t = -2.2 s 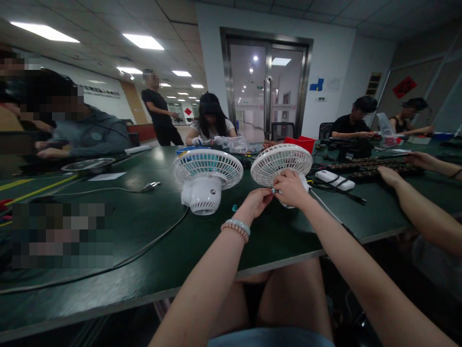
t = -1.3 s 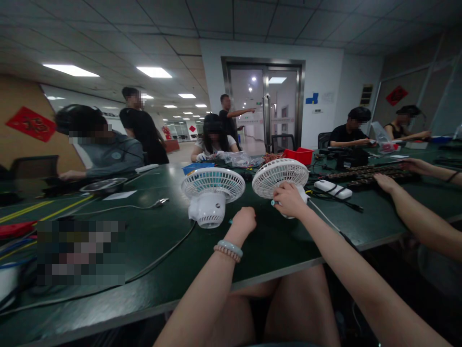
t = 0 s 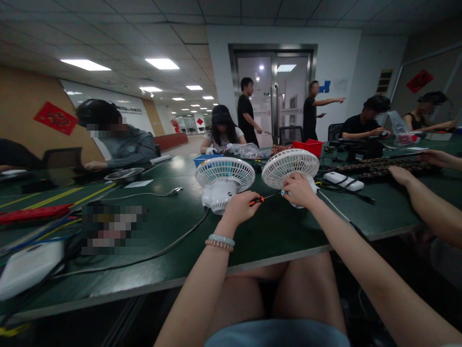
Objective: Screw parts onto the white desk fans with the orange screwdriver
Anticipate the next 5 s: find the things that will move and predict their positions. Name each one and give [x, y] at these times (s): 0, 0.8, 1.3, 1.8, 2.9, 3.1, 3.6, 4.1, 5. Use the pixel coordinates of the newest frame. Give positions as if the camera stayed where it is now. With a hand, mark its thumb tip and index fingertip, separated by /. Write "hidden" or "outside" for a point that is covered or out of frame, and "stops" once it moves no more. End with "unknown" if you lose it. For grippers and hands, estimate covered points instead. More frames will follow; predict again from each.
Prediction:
orange and black screwdriver: [258, 200] [260, 199] [260, 197] [257, 191] stops
left hand: [259, 204]/[262, 200] [260, 203]/[263, 199] [255, 203]/[256, 194] [256, 191]/[249, 184] [241, 190]/[244, 189] [241, 189]/[244, 189] [242, 186]/[244, 187] [245, 187]/[247, 186] [245, 187]/[248, 188]

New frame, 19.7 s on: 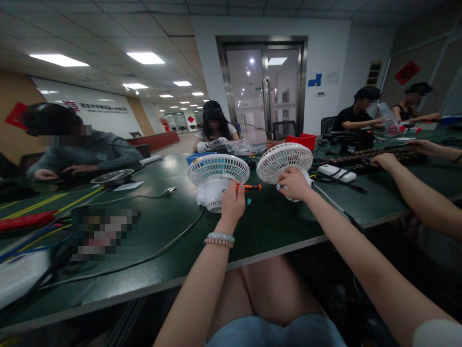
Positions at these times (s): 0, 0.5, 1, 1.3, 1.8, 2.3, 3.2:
orange and black screwdriver: [253, 187] [253, 187] [252, 188] [252, 188] [253, 188] [252, 190] [257, 205]

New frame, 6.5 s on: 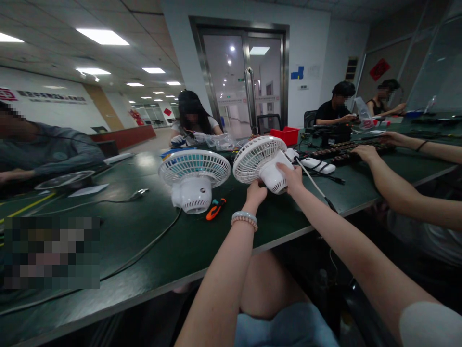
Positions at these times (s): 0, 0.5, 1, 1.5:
left hand: [264, 190]/[265, 182] [274, 195]/[268, 184] stops

